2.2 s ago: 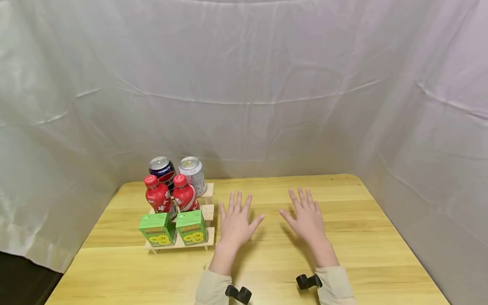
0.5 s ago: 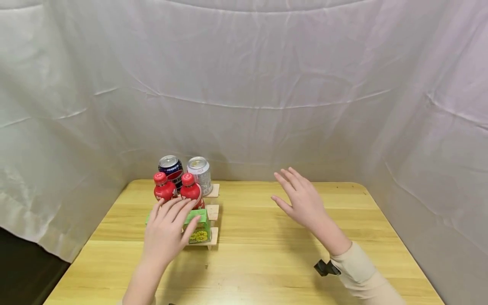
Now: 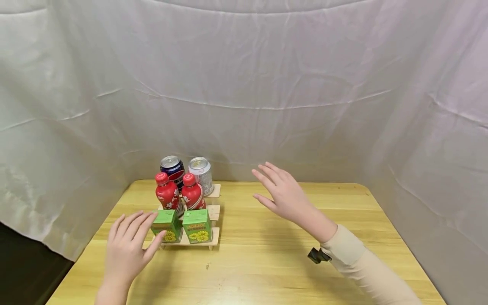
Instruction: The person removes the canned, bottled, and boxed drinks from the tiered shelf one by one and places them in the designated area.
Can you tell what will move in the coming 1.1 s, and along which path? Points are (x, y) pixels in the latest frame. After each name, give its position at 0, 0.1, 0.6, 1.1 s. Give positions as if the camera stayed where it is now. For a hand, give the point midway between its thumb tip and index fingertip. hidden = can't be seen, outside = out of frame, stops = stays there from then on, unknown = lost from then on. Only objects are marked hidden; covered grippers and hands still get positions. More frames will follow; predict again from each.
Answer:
left hand: (163, 223) (158, 225) (147, 233) (154, 235)
right hand: (255, 183) (250, 182) (231, 174) (217, 165)

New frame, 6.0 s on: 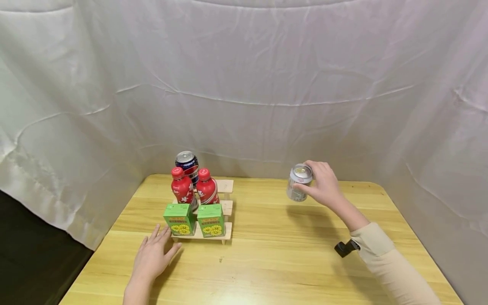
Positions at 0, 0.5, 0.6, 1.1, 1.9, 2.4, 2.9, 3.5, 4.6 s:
silver drink can: (299, 182) (311, 190) (312, 191) (319, 197) (324, 200) stops
right hand: (299, 175) (312, 184) (314, 185) (321, 191) (327, 192) (328, 193) (324, 187) (306, 176) (254, 161)

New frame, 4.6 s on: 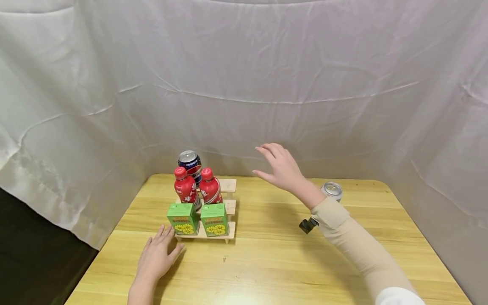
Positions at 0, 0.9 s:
right hand: (256, 160) (217, 150)

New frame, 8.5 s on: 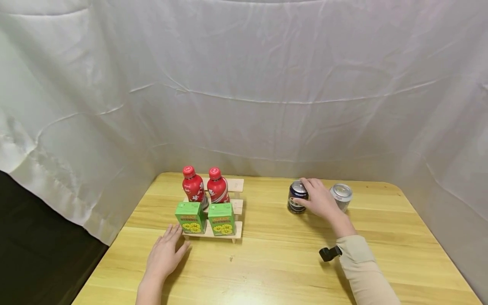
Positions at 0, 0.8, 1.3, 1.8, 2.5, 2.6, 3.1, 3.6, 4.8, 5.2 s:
red drink bottle: (217, 189) (217, 189) (217, 189) (217, 189) (217, 189) (217, 189) (217, 189) (217, 189) (223, 188) (232, 188)
right hand: (298, 189) (295, 184) (283, 179) (263, 180) (237, 186) (233, 187) (222, 187) (218, 185) (222, 186) (230, 185)

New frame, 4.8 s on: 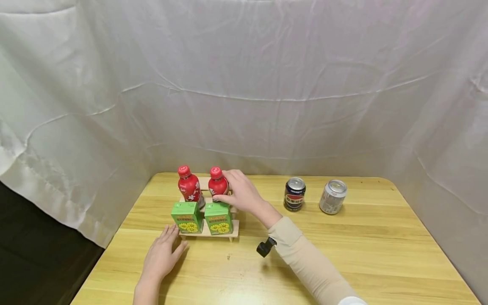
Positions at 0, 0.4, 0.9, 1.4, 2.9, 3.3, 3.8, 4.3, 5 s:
red drink bottle: (219, 187) (228, 187) (242, 188) (259, 190) (314, 205) (325, 210) (336, 215) (341, 217) (344, 218)
right hand: (218, 185) (226, 184) (240, 186) (257, 188) (314, 205) (325, 209) (336, 212) (342, 214) (346, 214)

